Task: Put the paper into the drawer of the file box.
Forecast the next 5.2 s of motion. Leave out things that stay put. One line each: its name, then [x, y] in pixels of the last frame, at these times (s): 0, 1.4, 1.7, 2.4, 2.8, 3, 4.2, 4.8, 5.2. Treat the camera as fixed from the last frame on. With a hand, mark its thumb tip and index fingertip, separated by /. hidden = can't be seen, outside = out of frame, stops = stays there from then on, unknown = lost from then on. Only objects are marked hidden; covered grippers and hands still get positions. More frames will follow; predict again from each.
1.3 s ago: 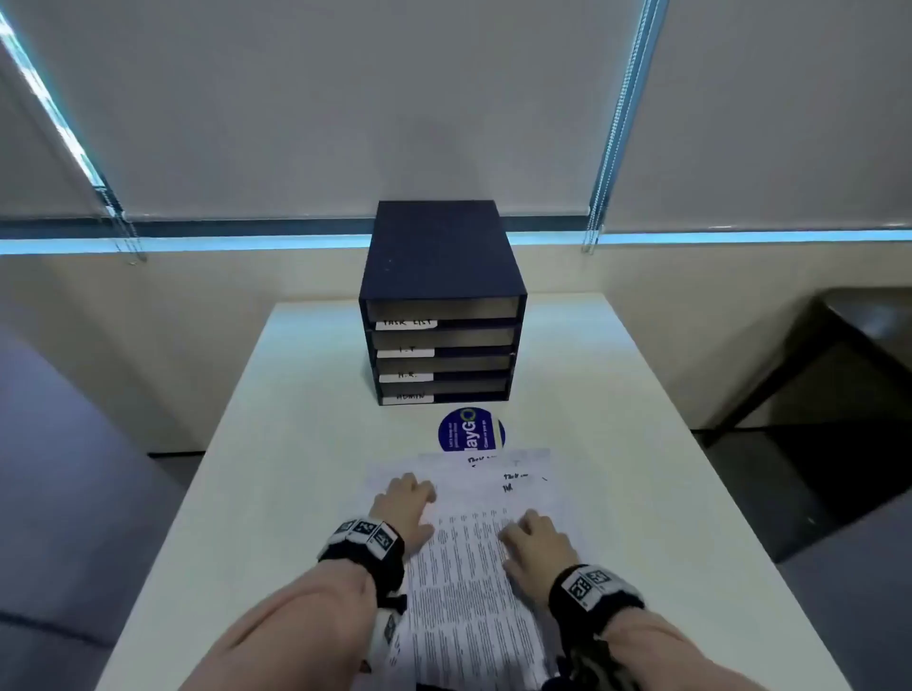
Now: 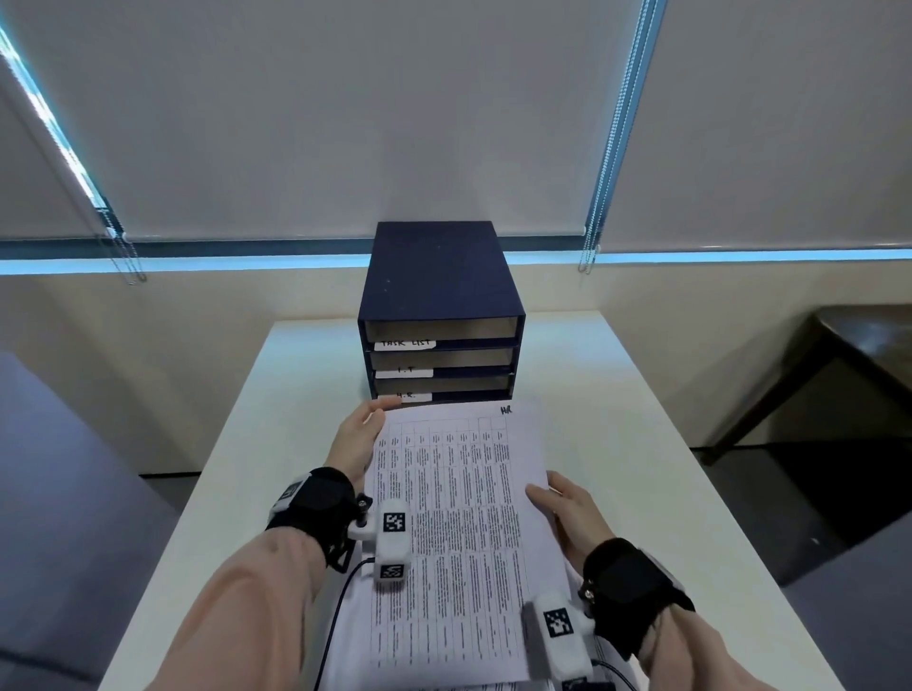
printed sheet marked H.R.: [453, 534] [439, 397] hidden hidden hidden hidden hidden hidden hidden
printed sheet marked Task List: hidden [472, 619] [472, 619] [472, 619] [472, 578] [496, 544] [453, 396] [447, 369] hidden
left hand: [382, 411]/[402, 406] [403, 410]/[402, 415] [417, 399]/[422, 400] [415, 542]/[419, 514] [415, 482]/[405, 477] [421, 503]/[423, 491] [399, 363]/[406, 361] [397, 339]/[405, 337] [433, 450]/[432, 455]
right hand: [526, 495]/[516, 479] [494, 400]/[497, 404] [483, 396]/[471, 394] [540, 556]/[530, 536] [531, 486]/[537, 486] [533, 431]/[535, 428] [509, 408]/[507, 414] [495, 341]/[493, 337] [500, 416]/[492, 419]

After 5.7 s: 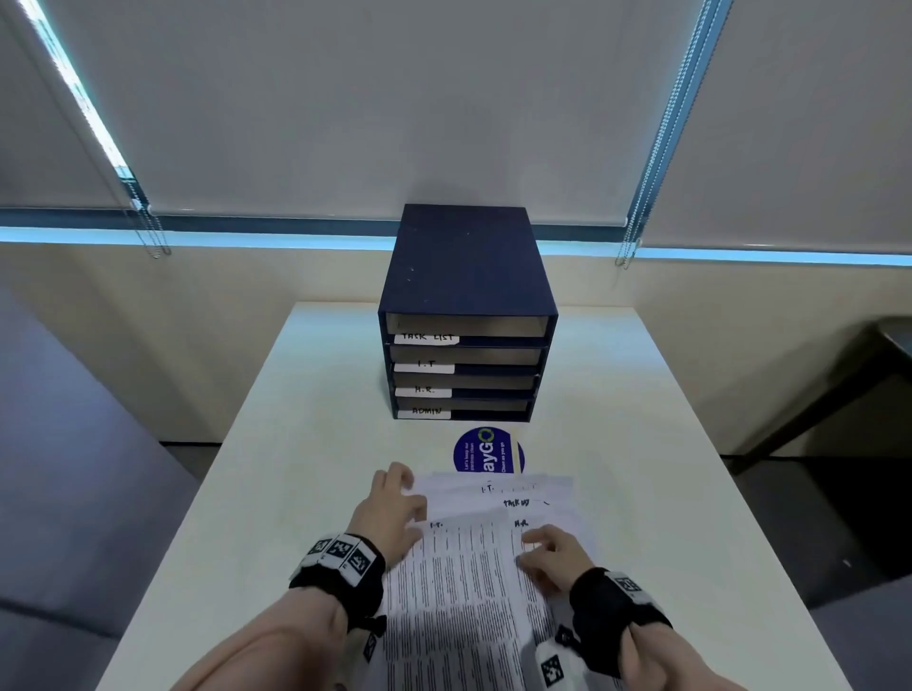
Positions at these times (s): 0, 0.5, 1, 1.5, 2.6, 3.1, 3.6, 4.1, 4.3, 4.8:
printed sheet marked I.T.: [445, 620] [462, 533] [459, 515] [473, 423] hidden hidden hidden hidden hidden hidden
printed sheet marked H.R.: [533, 606] [533, 606] [533, 606] [533, 606] [533, 606] [533, 606] [465, 512] [462, 497] [460, 499] [471, 454]
left hand: [424, 528]/[422, 518] [420, 419]/[419, 422] [396, 414]/[400, 413] [413, 439]/[414, 442] [441, 500]/[435, 497] [412, 528]/[407, 531] [413, 416]/[413, 419] [391, 399]/[405, 385] [389, 400]/[403, 388] [409, 455]/[408, 453]
right hand: [522, 565]/[524, 550] [510, 533]/[520, 520] [524, 545]/[515, 519] [537, 444]/[530, 432] [527, 486]/[527, 491] [560, 571]/[553, 554] [524, 515]/[535, 489] [530, 527]/[514, 500] [519, 524]/[512, 503] [518, 470]/[536, 459]

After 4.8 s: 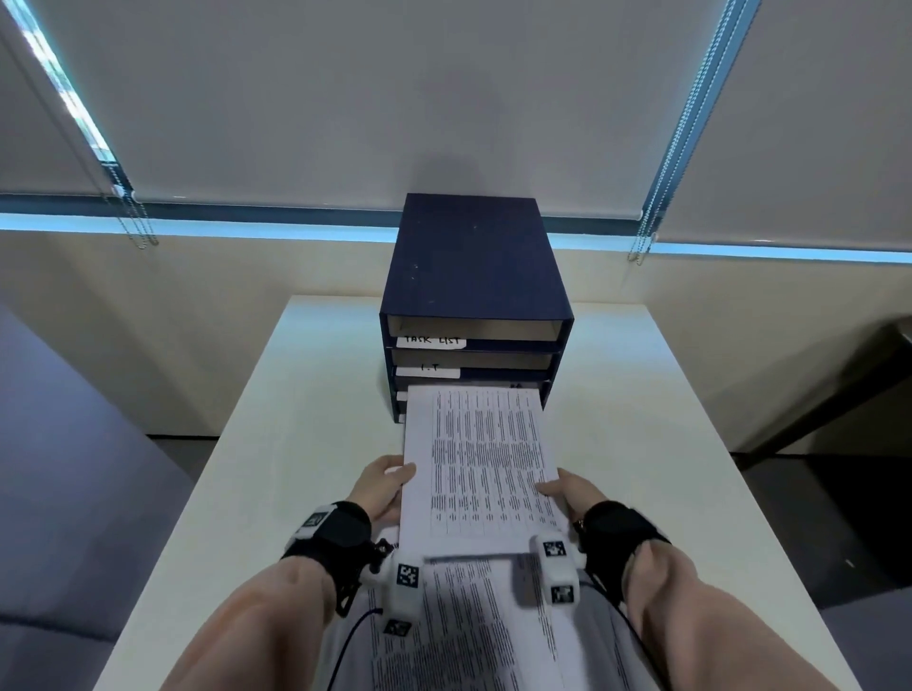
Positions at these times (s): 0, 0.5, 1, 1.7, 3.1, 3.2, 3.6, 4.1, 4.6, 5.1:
printed sheet marked H.R.: [476, 459] [469, 415] hidden hidden hidden hidden hidden hidden hidden hidden
printed sheet marked Admin: [449, 634] [449, 634] [449, 634] [433, 595] [472, 470] [475, 462] [467, 446] hidden hidden hidden
printed sheet marked Task List: hidden hidden hidden hidden [483, 615] [483, 615] [483, 615] [483, 615] [483, 615] [467, 560]
left hand: [413, 468]/[411, 464] [415, 427]/[415, 426] [427, 425]/[428, 430] [398, 506]/[392, 509] [415, 477]/[416, 482] [422, 470]/[426, 477] [413, 439]/[418, 433] [437, 423]/[437, 433] [425, 542]/[424, 508] [429, 450]/[417, 432]
right hand: [529, 485]/[547, 470] [526, 440]/[534, 441] [519, 434]/[506, 426] [517, 590]/[529, 559] [536, 483]/[538, 479] [532, 460]/[531, 452] [518, 453]/[530, 450] [519, 428]/[509, 426] [562, 579]/[551, 551] [551, 554]/[571, 551]

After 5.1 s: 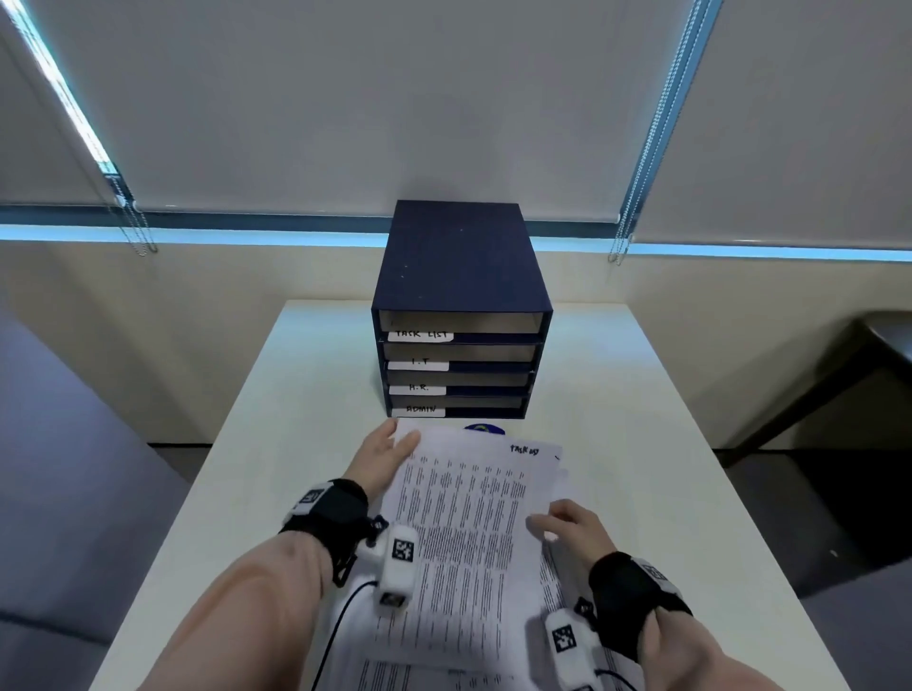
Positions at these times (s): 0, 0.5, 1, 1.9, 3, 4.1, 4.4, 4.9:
printed sheet marked Task List: [459, 549] [464, 512] [474, 429] hidden hidden hidden hidden hidden
printed sheet marked I.T.: hidden [488, 617] [488, 617] [488, 617] [493, 591] [462, 405] [457, 327] [449, 281]
left hand: [418, 432]/[408, 419] [390, 410]/[405, 412] [402, 395]/[414, 398] [418, 325]/[425, 319] [415, 511]/[412, 508] [395, 397]/[403, 408] [410, 407]/[417, 400] [413, 385]/[409, 386]
right hand: [534, 529]/[553, 525] [535, 510]/[527, 487] [543, 466]/[536, 447] [503, 333]/[503, 321] [559, 539]/[570, 537] [537, 471]/[531, 460] [531, 395]/[526, 380] [506, 392]/[517, 393]

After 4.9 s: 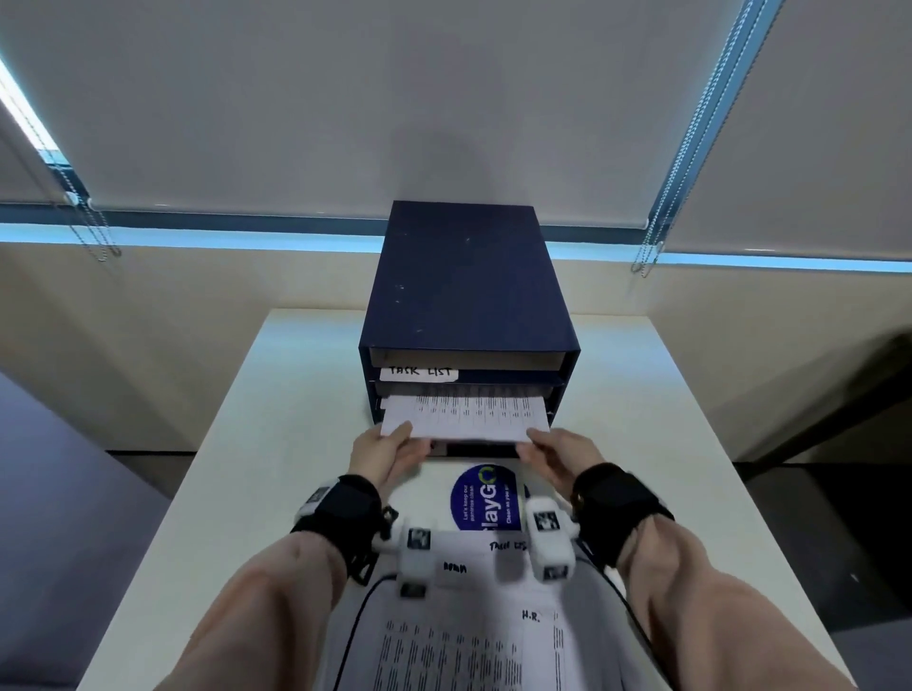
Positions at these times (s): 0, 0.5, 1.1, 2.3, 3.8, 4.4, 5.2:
printed sheet marked H.R.: [453, 658] [453, 658] [439, 651] [465, 534] hidden hidden hidden
printed sheet marked Admin: hidden hidden hidden outside outside outside [457, 611]
left hand: [410, 430]/[405, 427] [438, 551]/[435, 547] [420, 536]/[417, 531] [404, 506]/[402, 503] [458, 599]/[440, 580] [384, 486]/[398, 478] [383, 502]/[386, 518]
right hand: [520, 440]/[533, 441] [536, 497]/[525, 501] [539, 638]/[555, 624] [537, 581]/[542, 550] [560, 578]/[555, 555] [549, 573]/[552, 564] [539, 608]/[533, 585]

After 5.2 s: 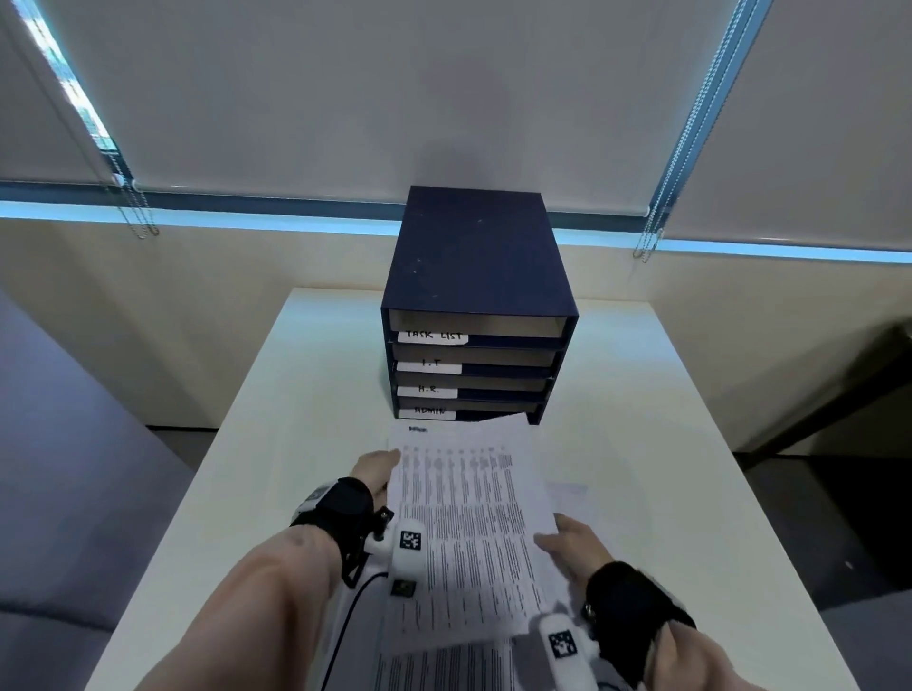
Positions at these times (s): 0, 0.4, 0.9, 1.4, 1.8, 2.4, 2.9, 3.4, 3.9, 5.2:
printed sheet marked Admin: [465, 520] [466, 424] [465, 381] hidden hidden hidden hidden hidden hidden hidden
printed sheet marked Task List: [449, 667] [449, 667] [449, 667] [449, 667] [449, 577] [458, 504] [472, 476] [477, 367] hidden hidden
printed sheet marked I.T.: hidden hidden hidden hidden hidden [489, 673] [489, 673] [489, 673] [489, 673] [479, 533]
left hand: [398, 454]/[401, 467] [422, 470]/[434, 464] [424, 415]/[430, 407] [414, 492]/[400, 478] [410, 458]/[408, 465] [390, 398]/[405, 398] [390, 369]/[406, 376] [420, 400]/[434, 397] [420, 329]/[427, 319] [400, 407]/[417, 411]
right hand: [536, 547]/[531, 530] [524, 446]/[525, 433] [513, 425]/[508, 420] [553, 476]/[543, 479] [546, 531]/[549, 506] [531, 501]/[531, 493] [546, 483]/[558, 455] [545, 370]/[538, 362] [511, 332]/[512, 319] [532, 507]/[545, 482]

